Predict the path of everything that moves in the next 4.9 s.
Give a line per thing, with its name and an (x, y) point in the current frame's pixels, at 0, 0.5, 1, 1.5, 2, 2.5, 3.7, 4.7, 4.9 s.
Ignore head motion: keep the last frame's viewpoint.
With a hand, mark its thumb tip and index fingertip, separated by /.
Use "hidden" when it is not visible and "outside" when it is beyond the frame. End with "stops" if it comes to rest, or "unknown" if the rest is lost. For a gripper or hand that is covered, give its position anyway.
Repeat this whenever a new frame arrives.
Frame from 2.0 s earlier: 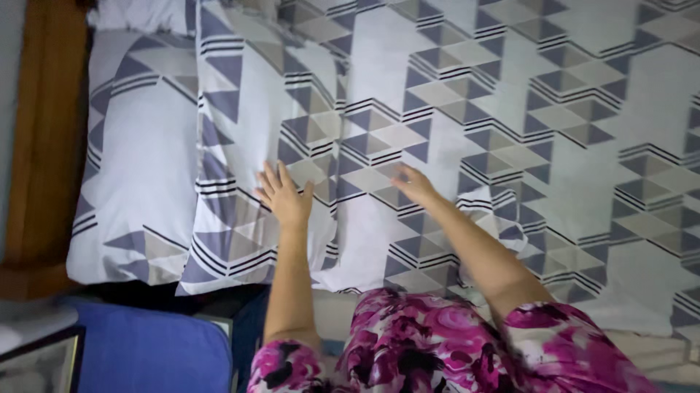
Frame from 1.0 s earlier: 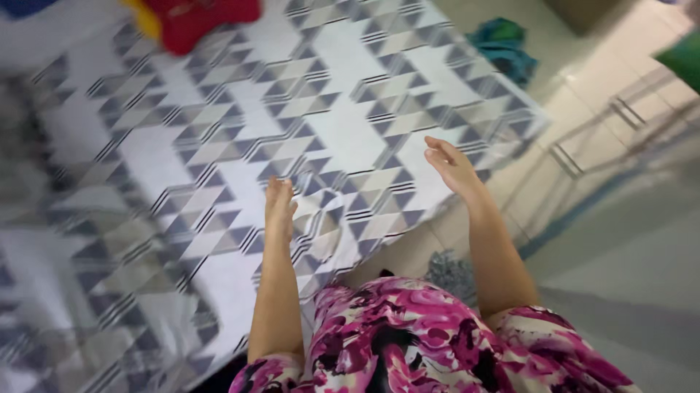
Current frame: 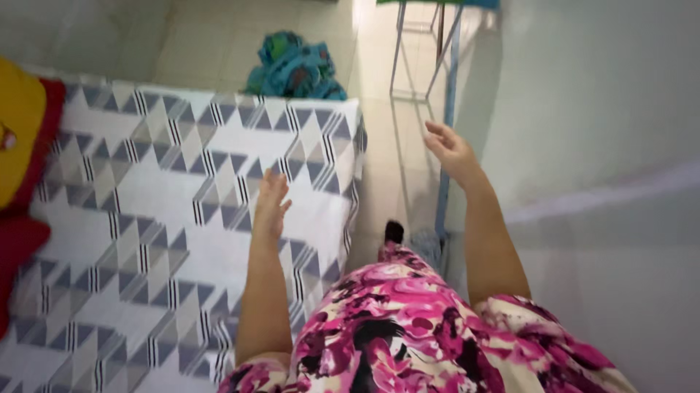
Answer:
blue floral pillowcase: (440, 3) (440, 3) (440, 3) (440, 3) outside outside (289, 18) (251, 45) (249, 38)
left hand: (281, 181)/(269, 173) (336, 85)/(324, 85) (352, 8)/(338, 13) outside outside outside outside/(234, 4) (282, 37)/(263, 39) (286, 17)/(261, 21)
right hand: (429, 140)/(429, 125) (469, 47)/(468, 38) outside outside outside outside outside outside outside

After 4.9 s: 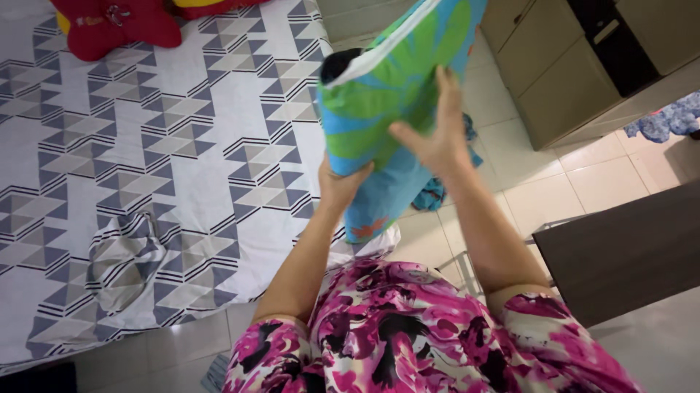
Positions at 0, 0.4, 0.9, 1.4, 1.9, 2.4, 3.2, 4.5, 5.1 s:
blue floral pillowcase: (392, 115) (406, 103) (411, 122) (407, 168) (419, 118) (361, 116) (334, 153) (348, 148) (343, 148)
black pillow with white lines: (340, 64) (388, 66) (492, 77) (461, 131) (534, 60) (446, 99) (434, 193) (449, 187) (445, 184)
left hand: (371, 163)/(354, 142) (414, 169)/(389, 134) (336, 115)/(314, 99) (290, 94)/(296, 115) (243, 66)/(271, 92) (246, 111)/(267, 130) (282, 167)/(297, 183) (299, 160)/(315, 171) (302, 151)/(316, 163)
right hand: (396, 126)/(446, 66) (373, 130)/(427, 66) (473, 117)/(487, 82) (468, 150)/(469, 123) (556, 57)/(576, 39) (457, 92)/(451, 87) (308, 208)/(317, 191) (343, 196)/(348, 194) (340, 194)/(342, 194)

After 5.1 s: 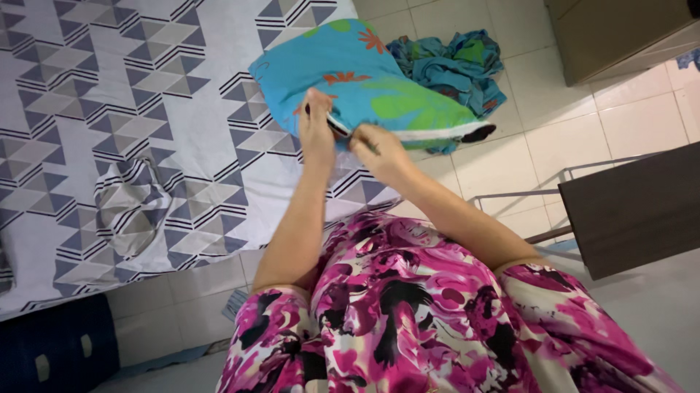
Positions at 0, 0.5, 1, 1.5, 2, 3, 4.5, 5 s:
blue floral pillowcase: (355, 87) (365, 84) (369, 78) (383, 80) (382, 87) (382, 77) (343, 82) (338, 75)
black pillow with white lines: (478, 134) (494, 111) (508, 107) (520, 106) (515, 115) (412, 110) (398, 125) (394, 124)
left hand: (310, 94)/(327, 107) (357, 123)/(348, 121) (382, 115)/(373, 113) (402, 122)/(391, 122) (410, 133)/(401, 130) (333, 103)/(327, 114) (318, 143)/(314, 131) (335, 135)/(330, 123)
right hand: (354, 145)/(357, 144) (371, 130)/(376, 134) (394, 129)/(397, 133) (414, 132)/(420, 134) (420, 141)/(418, 144) (514, 97)/(515, 96) (371, 131)/(382, 117) (380, 120)/(392, 108)

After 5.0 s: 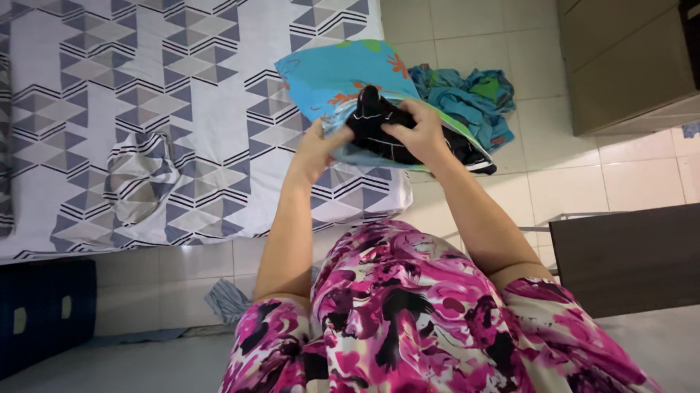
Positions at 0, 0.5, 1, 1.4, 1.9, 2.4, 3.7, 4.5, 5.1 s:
blue floral pillowcase: (355, 82) (357, 88) (366, 94) (364, 87) (361, 69) (349, 51) (332, 44) (302, 24) (300, 15)
black pillow with white lines: (399, 133) (394, 147) (363, 147) (374, 146) (374, 128) (340, 117) (366, 117) (340, 138) (320, 135)
left hand: (344, 136)/(341, 125) (340, 116)/(336, 113) (303, 118)/(300, 111) (381, 114)/(380, 108) (365, 56)/(368, 64) (357, 72)/(366, 41) (393, 30)/(395, 32) (344, 107)/(340, 102) (325, 83)/(331, 72)
right hand: (387, 128)/(400, 119) (361, 154)/(374, 136) (349, 161)/(347, 144) (351, 152)/(347, 130) (445, 128)/(488, 127) (437, 96)/(438, 78) (399, 85)/(435, 68) (355, 107)/(387, 101) (326, 122)/(340, 120)

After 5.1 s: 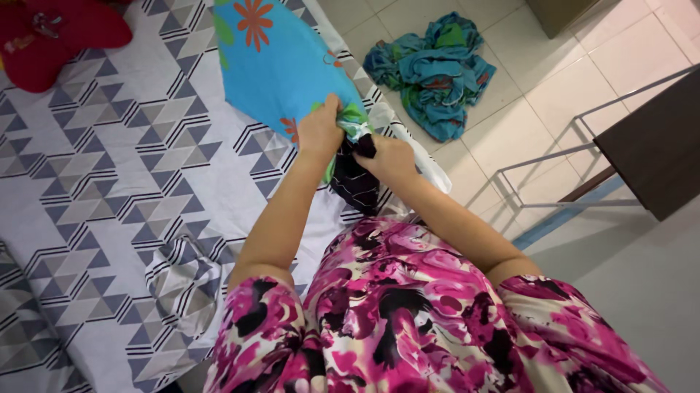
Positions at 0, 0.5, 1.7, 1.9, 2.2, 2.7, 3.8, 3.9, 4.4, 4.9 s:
blue floral pillowcase: (282, 68) (276, 67) (308, 90) (305, 73) (309, 66) (279, 79) (321, 132) (325, 133) (330, 125) (324, 125)
black pillow with white lines: (355, 172) (324, 178) (365, 168) (393, 156) (402, 155) (368, 149) (416, 142) (419, 140) stops
left hand: (333, 120)/(335, 107) (269, 99)/(271, 97) (297, 153)/(300, 150) (341, 119)/(344, 118) (358, 127)/(353, 118) (285, 102)/(279, 94) (357, 164)/(359, 150) (362, 162)/(361, 152) (411, 111)/(393, 92) (387, 99)/(387, 77)
right hand: (356, 157)/(367, 148) (359, 194)/(363, 181) (422, 134)/(442, 117) (346, 146)/(361, 120) (387, 148)/(387, 116) (398, 170)/(393, 146) (423, 195)/(421, 181) (415, 184)/(421, 176) (419, 85)/(434, 57) (423, 109)/(435, 95)

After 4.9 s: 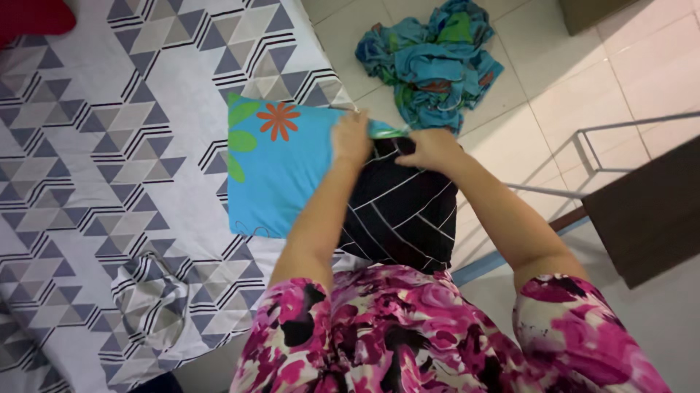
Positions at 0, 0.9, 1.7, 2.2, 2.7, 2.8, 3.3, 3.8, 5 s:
blue floral pillowcase: (290, 162) (213, 122) (256, 175) (242, 174) (217, 201) (218, 191) (206, 172) (230, 183) (232, 208)
black pillow with white lines: (394, 199) (351, 164) (364, 198) (356, 208) (351, 239) (354, 246) (334, 237) (355, 199) (338, 224)
left hand: (364, 135)/(365, 110) (255, 184)/(253, 172) (297, 148)/(274, 143) (277, 191)/(275, 178) (279, 190)/(261, 155) (256, 173)/(245, 145) (179, 165)/(145, 131) (236, 217)/(197, 199) (275, 202)/(277, 198)
right hand: (398, 164)/(414, 145) (401, 218)/(404, 211) (373, 213)/(381, 210) (312, 169)/(318, 128) (295, 225)/(303, 203) (299, 235)/(308, 214) (315, 236)/(323, 219) (343, 242)/(342, 231) (292, 198)/(292, 173)

